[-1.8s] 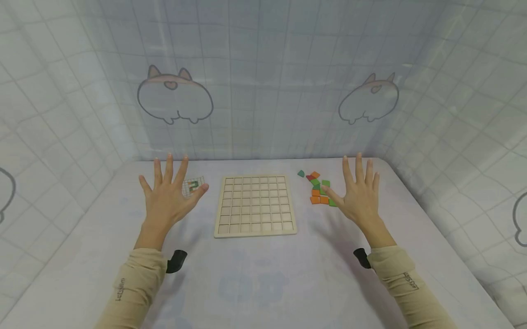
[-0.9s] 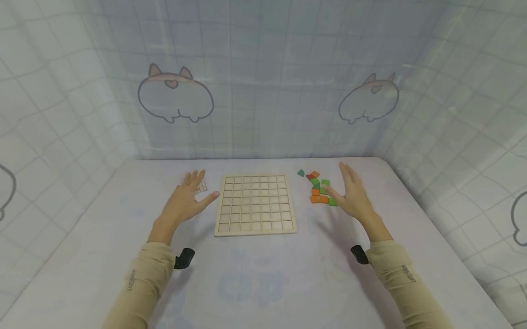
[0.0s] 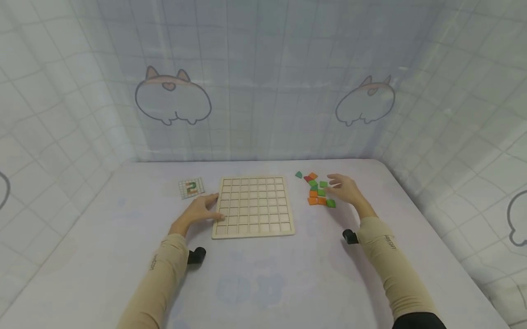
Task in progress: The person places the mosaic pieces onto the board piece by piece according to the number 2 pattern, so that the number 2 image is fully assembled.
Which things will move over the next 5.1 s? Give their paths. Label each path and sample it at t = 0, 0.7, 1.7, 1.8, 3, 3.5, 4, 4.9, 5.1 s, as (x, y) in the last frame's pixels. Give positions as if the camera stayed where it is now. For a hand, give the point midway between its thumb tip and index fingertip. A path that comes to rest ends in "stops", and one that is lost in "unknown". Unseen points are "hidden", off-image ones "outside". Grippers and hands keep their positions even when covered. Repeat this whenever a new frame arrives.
dark green quarter-circle tile: (299, 174) (299, 174) (299, 174) (299, 174) (296, 175) (291, 172) (268, 176) (261, 185) (261, 187)
right hand: (321, 184) (318, 186) (299, 176) (297, 174) (290, 178) (285, 175) (262, 178) (254, 187) (255, 188)

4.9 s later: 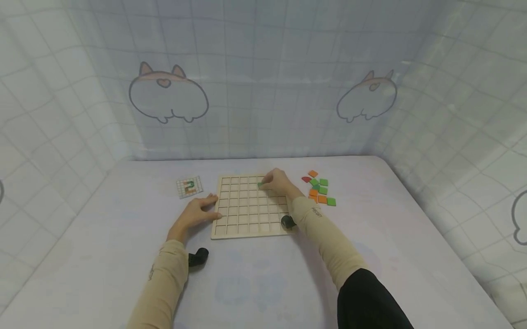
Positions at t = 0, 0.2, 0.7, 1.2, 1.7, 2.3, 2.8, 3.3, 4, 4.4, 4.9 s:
light green square tile: (324, 182) (324, 182) (323, 182) (323, 182) (323, 182) (288, 173) (257, 179) (252, 184) stops
right hand: (254, 186) (255, 187) (293, 173) (319, 184) (319, 183) (283, 174) (250, 180) (245, 185) (246, 184) (278, 165) (308, 176)

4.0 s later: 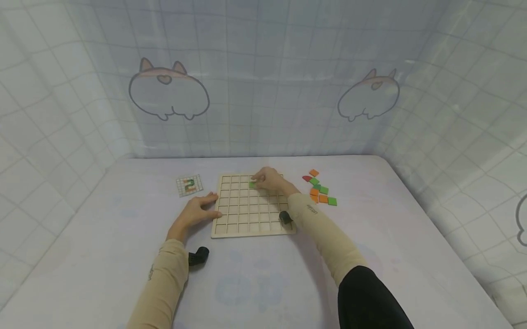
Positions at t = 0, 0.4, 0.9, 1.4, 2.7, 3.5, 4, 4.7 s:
orange square tile: (314, 173) (313, 173) (313, 173) (311, 173) (246, 176) (244, 185) stops
right hand: (246, 182) (279, 164) (309, 175) (307, 177) (242, 179) (235, 187) (237, 184) (285, 169)

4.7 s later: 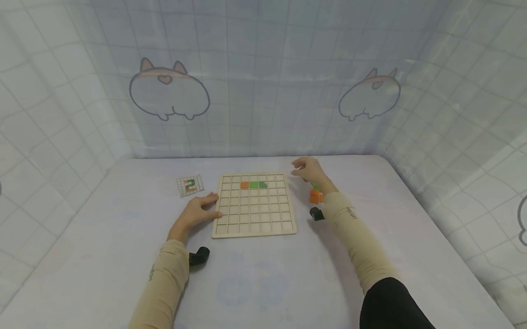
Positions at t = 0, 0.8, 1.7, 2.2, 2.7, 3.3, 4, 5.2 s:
light green square tile: (316, 183) (316, 183) (309, 175) (285, 174) (271, 175) (265, 182) (261, 190) (262, 192)
right hand: (285, 168) (310, 183) (302, 178) (280, 175) (266, 178) (257, 184) (253, 191) (254, 193)

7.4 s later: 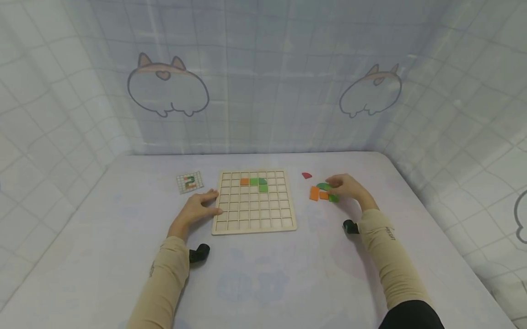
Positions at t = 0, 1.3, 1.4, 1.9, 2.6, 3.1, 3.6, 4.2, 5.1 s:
dark green quarter-circle tile: (321, 186) (322, 184) (321, 185) (319, 186) (318, 186) (319, 186) (311, 179) (289, 175) (267, 186)
right hand: (321, 187) (313, 186) (313, 186) (314, 187) (314, 189) (314, 189) (306, 181) (284, 177) (259, 190)

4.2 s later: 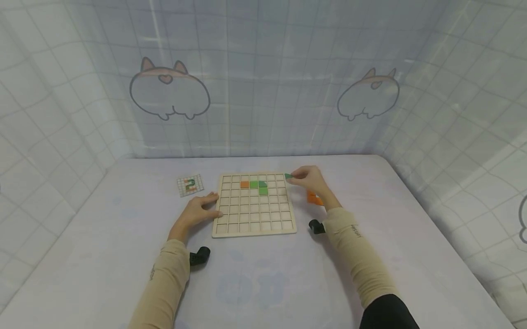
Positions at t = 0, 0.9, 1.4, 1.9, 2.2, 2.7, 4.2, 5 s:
dark green quarter-circle tile: (289, 176) (267, 187) (266, 195) stops
light green square tile: (329, 196) (329, 196) (329, 196) (329, 196) (329, 196) (329, 196) (328, 194) (302, 179)
right hand: (283, 179) (259, 192) (255, 196) (255, 200) (255, 199) (258, 199) (323, 196) (296, 182)

